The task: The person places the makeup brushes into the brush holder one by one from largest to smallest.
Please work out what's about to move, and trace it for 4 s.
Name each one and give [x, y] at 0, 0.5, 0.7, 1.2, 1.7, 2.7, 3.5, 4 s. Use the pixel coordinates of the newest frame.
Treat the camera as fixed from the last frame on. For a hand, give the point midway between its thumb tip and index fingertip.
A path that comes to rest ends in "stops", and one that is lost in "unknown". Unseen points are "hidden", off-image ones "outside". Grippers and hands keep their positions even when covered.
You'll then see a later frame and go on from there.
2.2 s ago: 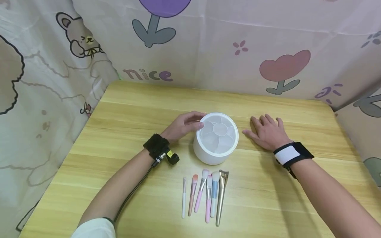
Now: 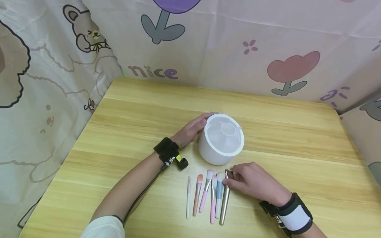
gold makeup brush: [226, 196] [226, 197] [226, 197] [227, 197] [228, 197] [243, 188] [234, 174] [232, 161]
left hand: [215, 117] [215, 120] [214, 117] [217, 121] [217, 124] stops
right hand: [235, 185] [234, 185] [234, 185] [234, 186] [234, 185] [243, 178] [239, 175] [241, 158]

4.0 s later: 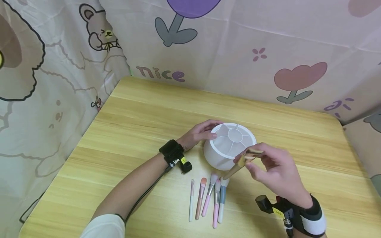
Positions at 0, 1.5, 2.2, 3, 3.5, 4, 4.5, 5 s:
gold makeup brush: [240, 165] [230, 144] [229, 143] [228, 144] [223, 144] [217, 140] stops
right hand: [250, 162] [240, 146] stops

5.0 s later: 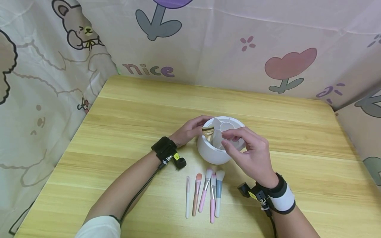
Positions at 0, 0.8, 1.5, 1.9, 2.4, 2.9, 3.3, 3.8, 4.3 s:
blue and white makeup brush: [219, 193] [219, 193] [219, 193] [219, 193] [218, 196] [221, 193] [226, 190] [229, 187] [227, 181]

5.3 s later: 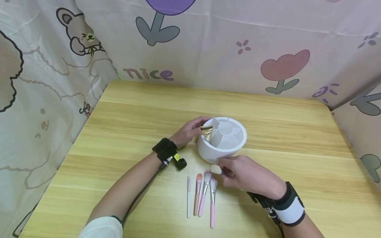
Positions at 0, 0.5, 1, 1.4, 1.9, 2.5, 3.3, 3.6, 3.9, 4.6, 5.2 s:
blue and white makeup brush: [225, 174] [225, 171] [228, 165] [229, 160] [232, 157] [236, 147] [240, 138] [244, 134] [239, 136] [236, 138] [234, 139]
right hand: [226, 179] [228, 176] [231, 169] [234, 164] [237, 158] [244, 145] [250, 135] [255, 132] [251, 134] [246, 138] [244, 139]

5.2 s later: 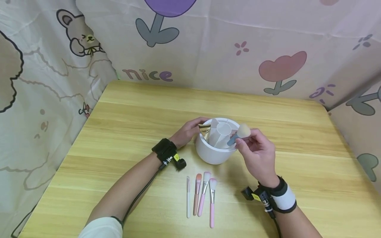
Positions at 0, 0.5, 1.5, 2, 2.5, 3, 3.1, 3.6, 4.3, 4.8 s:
blue and white makeup brush: [233, 139] [232, 140] [231, 141] [230, 141] [230, 141] [230, 141] [230, 141] [230, 142] [230, 143] [220, 143]

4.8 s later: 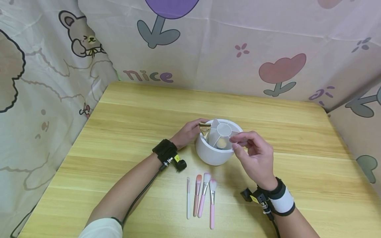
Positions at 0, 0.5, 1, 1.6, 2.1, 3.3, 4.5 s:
right hand: [241, 143] [240, 143] [239, 145] [229, 165] [225, 181] [216, 199] [217, 198]

